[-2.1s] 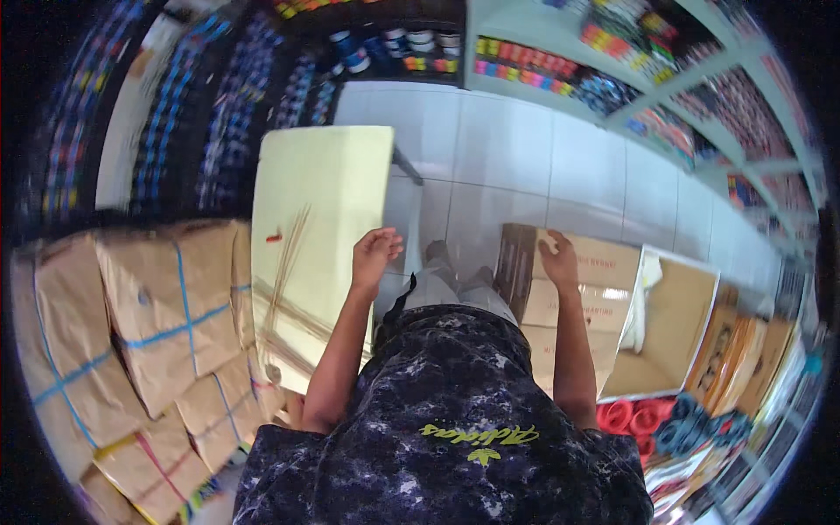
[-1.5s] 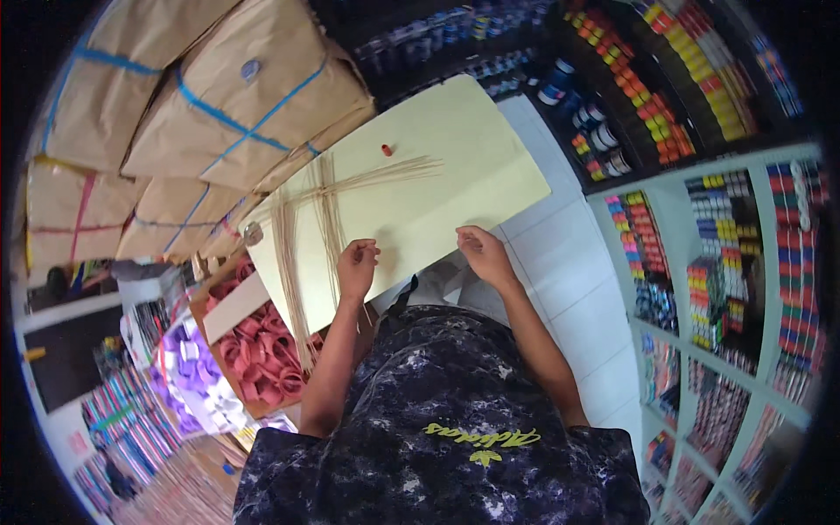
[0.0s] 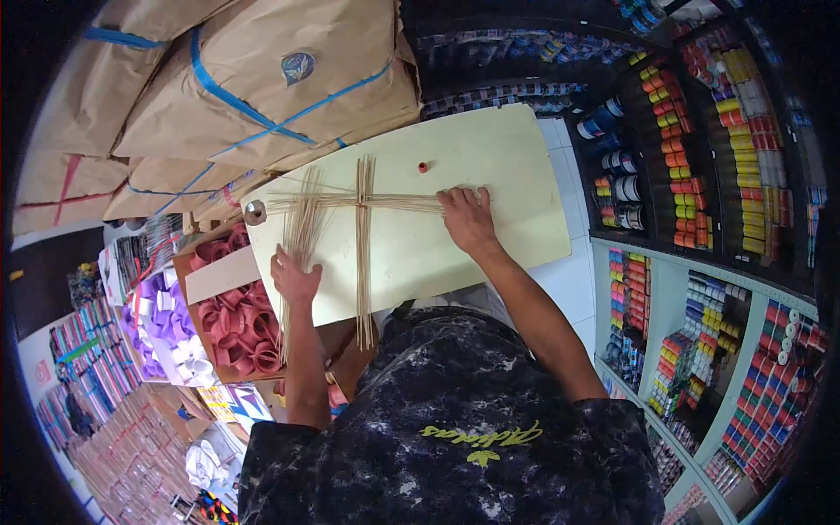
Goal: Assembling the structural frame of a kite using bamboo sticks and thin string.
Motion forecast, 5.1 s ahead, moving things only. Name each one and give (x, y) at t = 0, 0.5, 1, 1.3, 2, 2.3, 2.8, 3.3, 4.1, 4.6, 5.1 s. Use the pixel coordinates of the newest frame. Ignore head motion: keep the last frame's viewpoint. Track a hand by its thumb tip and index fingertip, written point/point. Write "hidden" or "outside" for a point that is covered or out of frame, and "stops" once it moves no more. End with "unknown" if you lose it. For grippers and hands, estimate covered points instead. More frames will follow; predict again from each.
bundle of loose bamboo sticks: (298, 252) (296, 248) (279, 245) (269, 245) (264, 253) (262, 255) (272, 252) (299, 242) (314, 223) (336, 203) (342, 170)
stack of bamboo cross frames: (364, 201) (368, 202) (377, 208) (388, 216) (393, 230) (393, 229) (433, 213) (516, 212) (534, 192) stops
left hand: (309, 264)/(282, 249) (300, 257)/(291, 250) (282, 248)/(275, 245) (271, 249)/(265, 246) (267, 256)/(263, 256) (265, 257)/(262, 259) (275, 254)/(270, 255) (302, 245)/(295, 244) (319, 226)/(316, 214) (343, 206)/(343, 193) (350, 174)/(355, 160)
right hand: (450, 214)/(442, 193) (451, 220)/(447, 208) (459, 231)/(457, 216) (467, 245)/(465, 232) (450, 255)/(447, 243) (451, 251)/(452, 238) (481, 254)/(481, 245) (532, 266)/(535, 260) (541, 244)/(544, 243) stops

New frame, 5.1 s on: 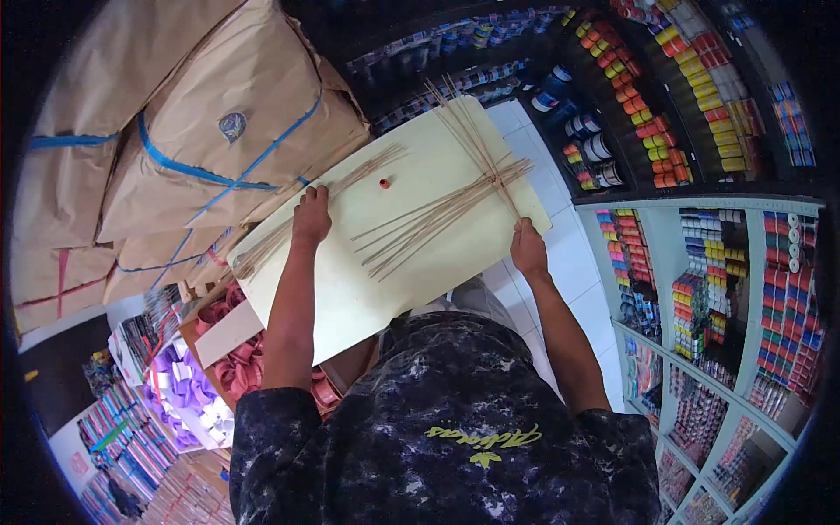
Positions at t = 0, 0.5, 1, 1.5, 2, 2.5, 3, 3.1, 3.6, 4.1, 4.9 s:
stack of bamboo cross frames: (495, 179) (491, 181) (475, 172) (477, 157) (473, 149) stops
single bamboo cross frame: hidden hidden hidden hidden hidden hidden hidden hidden (581, 161) (567, 217) (540, 257)
left hand: (322, 207)/(323, 193) (332, 214)/(320, 183) (421, 234)/(408, 206) (413, 218)/(410, 206) (413, 208)/(411, 201) (406, 209)/(405, 206) (405, 211)/(404, 207) (407, 211)/(404, 208) (408, 215)/(403, 202) (506, 215)/(514, 191) (528, 241)/(545, 234)
right hand: (517, 231)/(520, 226) (515, 234)/(518, 227) (508, 226)/(512, 218) (513, 212)/(520, 190) (507, 197)/(512, 181) (486, 173)/(490, 161) (496, 164)/(499, 165) (507, 166)/(508, 165) (586, 183)/(588, 178) (578, 235)/(574, 222) (558, 277)/(564, 263)

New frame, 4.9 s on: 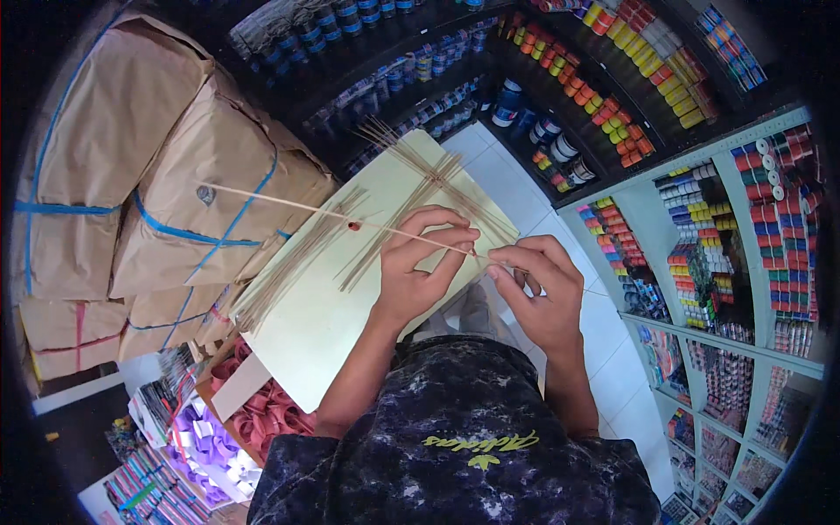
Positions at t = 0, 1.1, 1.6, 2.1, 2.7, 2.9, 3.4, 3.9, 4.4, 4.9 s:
single bamboo cross frame: (475, 256) (601, 204) (606, 200) (558, 177) (528, 177) (537, 191) (531, 182) (478, 217) (443, 209) (443, 209)
red thread spool: (354, 226) (354, 226) (354, 226) (354, 226) (354, 226) (354, 226) (354, 226) (354, 226) (349, 233) (419, 238)
left hand: (463, 245)/(474, 234) (602, 225)/(598, 219) (606, 225)/(602, 216) (552, 214)/(550, 202) (514, 207)/(510, 196) (520, 218)/(517, 206) (483, 237)/(482, 232) (348, 301)/(349, 299) (352, 235)/(349, 221) (415, 248)/(411, 235)
right hand: (497, 270)/(497, 255) (589, 210)/(584, 200) (589, 206)/(585, 190) (569, 214)/(559, 191) (608, 221)/(605, 203) (586, 224)/(578, 206) (565, 220)/(557, 206) (524, 228)/(515, 218) (465, 238)/(461, 225) (497, 257)/(491, 242)

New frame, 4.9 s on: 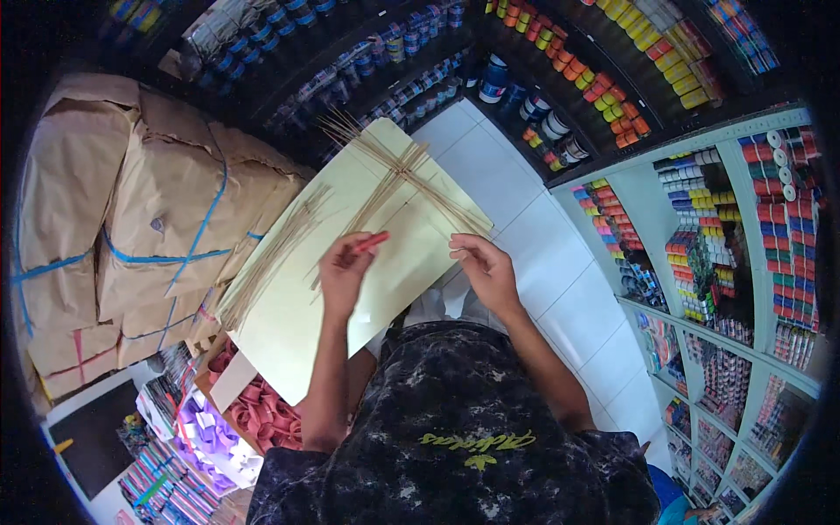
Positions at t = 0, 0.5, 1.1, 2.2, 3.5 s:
red thread spool: (371, 241) (528, 259) (616, 260) (565, 256) (432, 244)
left hand: (372, 250)/(368, 236) (508, 267)/(504, 238) (581, 268)/(583, 243) (527, 257)/(522, 235) (388, 246)/(382, 231)
right hand: (460, 255)/(454, 239) (521, 268)/(523, 242) (595, 268)/(606, 244) (633, 241)/(637, 234) (672, 242)/(685, 237)

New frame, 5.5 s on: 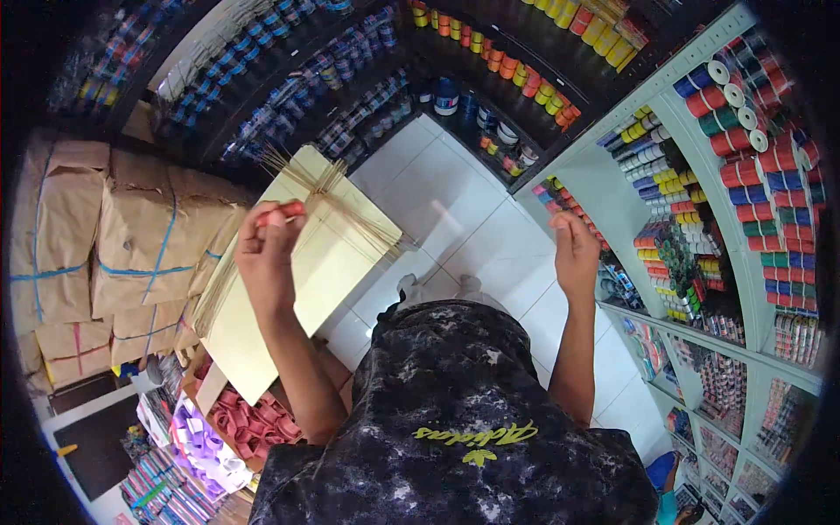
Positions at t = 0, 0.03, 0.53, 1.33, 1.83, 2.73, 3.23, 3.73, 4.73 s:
red thread spool: (280, 214) (269, 216) (439, 252) (241, 244) (219, 247) (404, 242) (419, 294) (414, 316) (249, 268)
left hand: (285, 218)/(285, 205) (271, 218)/(271, 205) (438, 259)/(439, 241) (222, 252)/(227, 234) (202, 262)/(207, 242) (408, 240)/(411, 229) (425, 265)/(412, 294) (409, 271)/(408, 308) (258, 264)/(251, 263)
right hand: (554, 223)/(547, 223) (557, 222)/(551, 221) (471, 243)/(453, 220) (596, 218)/(586, 214) (569, 225)/(568, 208) (470, 269)/(455, 281) (429, 280)/(471, 283) (469, 216)/(495, 241) (447, 242)/(446, 217)

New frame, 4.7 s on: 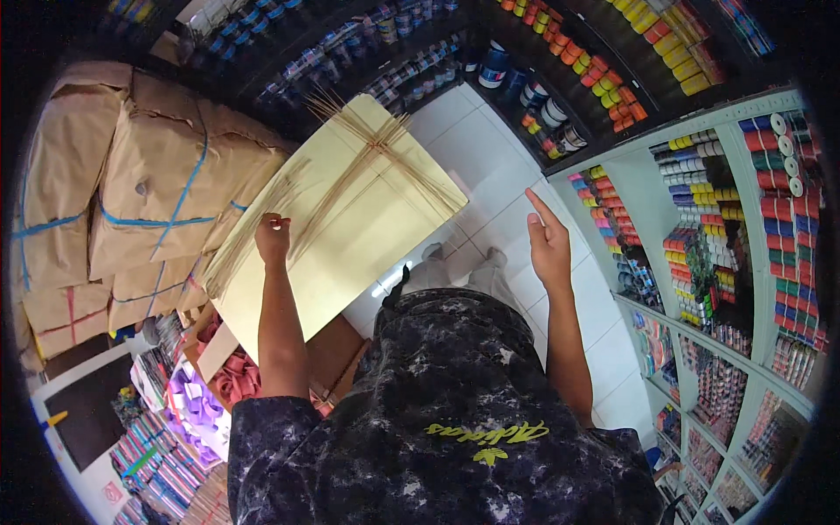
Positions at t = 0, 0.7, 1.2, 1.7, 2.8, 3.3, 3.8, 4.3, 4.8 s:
left hand: (287, 220)/(279, 218) (283, 221)/(271, 212) (353, 214)/(342, 192) (490, 262)/(508, 250) (491, 198)/(485, 186) (607, 225)/(618, 205) (482, 192)/(475, 178) (595, 226)/(600, 204) (465, 109)/(474, 97)
right hand: (529, 217)/(528, 192) (511, 226)/(509, 202) (485, 254)/(476, 218) (514, 271)/(489, 245) (684, 199)/(682, 194) (612, 224)/(612, 218) (654, 214)/(653, 211) (604, 219)/(605, 214) (590, 202)/(584, 202)

